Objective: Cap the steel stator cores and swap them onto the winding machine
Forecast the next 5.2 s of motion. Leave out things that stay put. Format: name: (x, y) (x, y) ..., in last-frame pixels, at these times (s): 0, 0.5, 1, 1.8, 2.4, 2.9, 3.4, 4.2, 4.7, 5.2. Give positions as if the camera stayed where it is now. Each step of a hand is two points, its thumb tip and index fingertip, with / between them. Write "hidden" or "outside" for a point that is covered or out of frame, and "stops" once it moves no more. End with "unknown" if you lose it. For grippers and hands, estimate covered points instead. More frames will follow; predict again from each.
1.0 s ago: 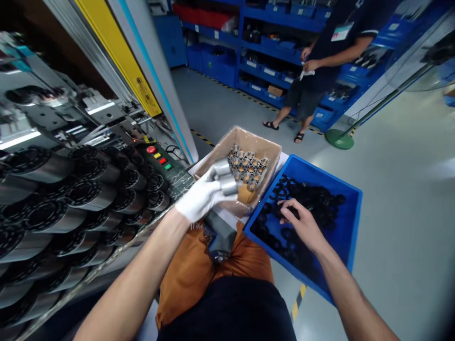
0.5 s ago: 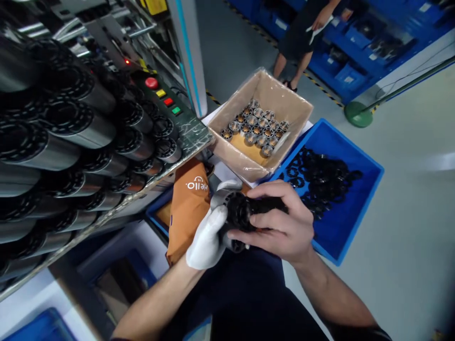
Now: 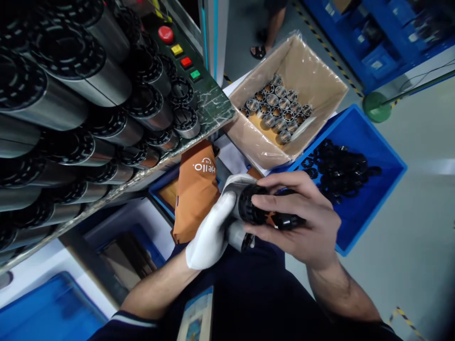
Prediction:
steel stator core: (235, 198) (230, 199) (217, 190) (216, 186) (215, 187) (228, 195) (235, 201) (243, 206) (234, 208) (217, 189)
steel stator core: (240, 237) (232, 233) (230, 225) (221, 217) (221, 215) (240, 230) (241, 224) (249, 235) (239, 238) (231, 216)
black plastic end cap: (251, 204) (248, 205) (233, 193) (229, 185) (228, 184) hidden hidden hidden (223, 205) (207, 191)
bunch of black plastic end caps: (286, 216) (278, 215) (280, 213) (258, 221) (253, 222) (264, 232) (276, 226) (299, 215) (282, 209) (275, 219)
black plastic end cap: hidden hidden hidden hidden hidden hidden hidden (263, 211) (252, 215) (229, 188)
left hand: (227, 187)/(253, 182) (224, 189)/(252, 183) (235, 189)/(233, 180) (199, 174)/(225, 166) (198, 174)/(222, 166) unknown
right hand: (245, 224)/(255, 198) (241, 222)/(252, 188) (255, 222)/(260, 203) (231, 230)/(239, 203) (232, 228)/(236, 199) (229, 246)/(241, 208) (315, 182)/(298, 179) (273, 202)/(271, 199) (251, 207)/(250, 215) (262, 231)/(269, 211)

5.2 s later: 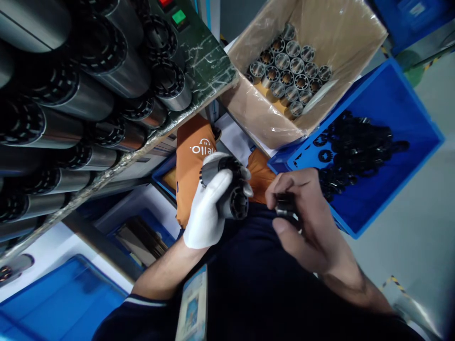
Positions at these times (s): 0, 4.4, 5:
steel stator core: hidden (282, 151) (237, 190)
steel stator core: hidden (270, 181) (246, 231)
bunch of black plastic end caps: hidden (332, 163) (311, 223)
left hand: (230, 166)/(229, 160) (282, 133)/(289, 148) (211, 177)/(242, 166)
right hand: (270, 219)/(279, 197) (328, 145)/(318, 149) (247, 229)/(270, 181)

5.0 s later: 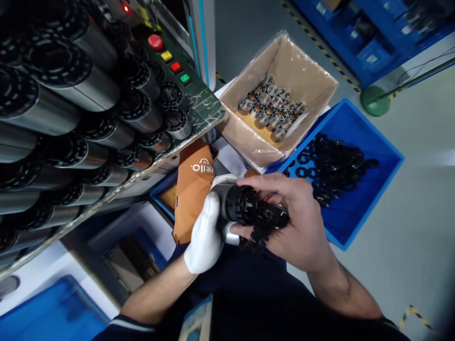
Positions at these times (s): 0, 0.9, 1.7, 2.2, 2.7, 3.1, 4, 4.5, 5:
steel stator core: (225, 201) (215, 208) (206, 210) (209, 186) (212, 188) (214, 189) (240, 209) (232, 213) (223, 217)
steel stator core: (232, 234) (222, 235) (218, 225) (217, 219) (234, 226) (244, 230) (238, 236) (233, 241) (228, 246)
black plastic end cap: (242, 205) (230, 216) (223, 211) (226, 184) (212, 184) (203, 184) hidden hidden (209, 215)
bunch of black plastic end caps: (270, 220) (262, 238) (259, 236) (261, 247) (255, 242) (273, 246) (309, 181) (292, 229) (267, 250)
black plastic end cap: hidden hidden hidden hidden hidden hidden hidden (261, 218) (240, 220)
left hand: (204, 190)/(230, 181) (214, 206)/(230, 192) (244, 223)/(220, 189) (166, 177)/(230, 164) unknown
right hand: (230, 229)/(240, 190) (231, 232)/(230, 198) (238, 230)/(245, 203) (231, 238)/(239, 204) (225, 232)/(234, 212) (232, 243)/(243, 206) (303, 179)/(304, 177) (266, 209)/(261, 205) (242, 236)/(240, 198)

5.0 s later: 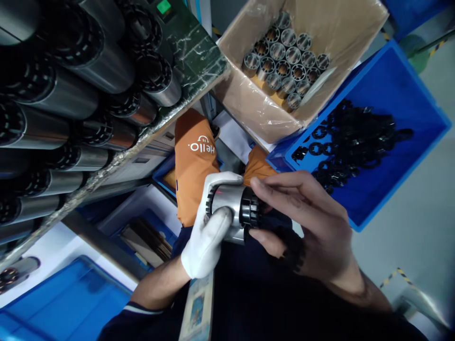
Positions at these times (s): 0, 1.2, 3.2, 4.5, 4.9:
steel stator core: (227, 203) (216, 176) hidden hidden hidden
steel stator core: (235, 234) (227, 206) hidden hidden hidden
bunch of black plastic end caps: (291, 251) (257, 209) hidden hidden hidden
black plastic end cap: (250, 207) (227, 174) hidden hidden hidden
left hand: (214, 204)/(214, 193) (204, 160)/(226, 164) unknown
right hand: (252, 227)/(252, 183) (264, 201)/(259, 192) unknown

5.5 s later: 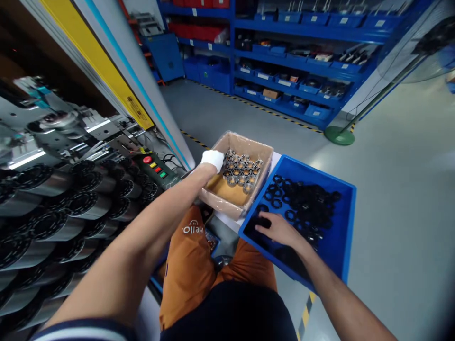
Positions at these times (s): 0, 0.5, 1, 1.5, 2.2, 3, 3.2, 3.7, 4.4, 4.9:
steel stator core: hidden (213, 237) (189, 260) (178, 265) (172, 272) (168, 274) (170, 272) (170, 268) (169, 261) (172, 268)
steel stator core: hidden (208, 266) (189, 300) (173, 298) (165, 307) hidden hidden hidden (187, 282) (183, 296)
bunch of black plastic end caps: (262, 223) (272, 230) (218, 269) (202, 280) (195, 288) (190, 297) (192, 295) (195, 297) (202, 287) (193, 277)
black plastic end cap: hidden hidden (196, 282) (185, 272) (180, 279) (180, 271) (179, 271) (177, 263) (174, 252) (172, 262)
black plastic end cap: hidden hidden hidden hidden hidden hidden (181, 296) (177, 294) (193, 268) hidden
left hand: (231, 164)/(227, 158) (203, 226)/(222, 230) (204, 269)/(203, 247) (162, 253)/(186, 245) (170, 273)/(186, 259) (196, 287)/(180, 254) (191, 284)/(190, 256) unknown
right hand: (253, 227)/(256, 224) (263, 230)/(253, 218) (213, 265)/(200, 261) (189, 288)/(183, 255) (186, 294)/(173, 269) (194, 295)/(172, 264) (180, 312)/(173, 276) (175, 313)/(176, 281) (187, 300)/(193, 264) (172, 285)/(182, 259)

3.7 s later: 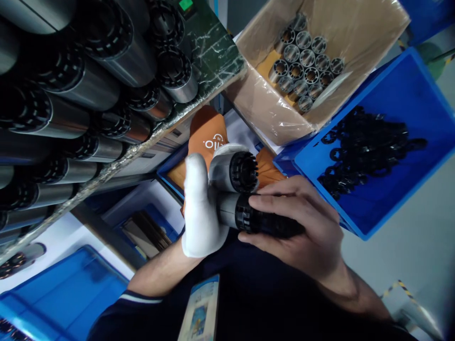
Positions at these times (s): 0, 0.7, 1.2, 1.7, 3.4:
steel stator core: (225, 180) (231, 171) (230, 181) (230, 189) (221, 190)
steel stator core: hidden (260, 203) (252, 217) (245, 230) (241, 229)
bunch of black plastic end caps: (281, 224) (299, 216) (288, 203) (315, 201) hidden
black plastic end cap: (237, 176) (239, 159) (228, 173) (220, 184) (210, 189)
black plastic end cap: (245, 213) (270, 188) hidden hidden hidden
black plastic end cap: hidden hidden hidden (255, 200) (241, 193)
right hand: (238, 230)/(248, 200) (253, 219)/(286, 184) (238, 203)/(261, 172) (245, 221)/(252, 188) unknown

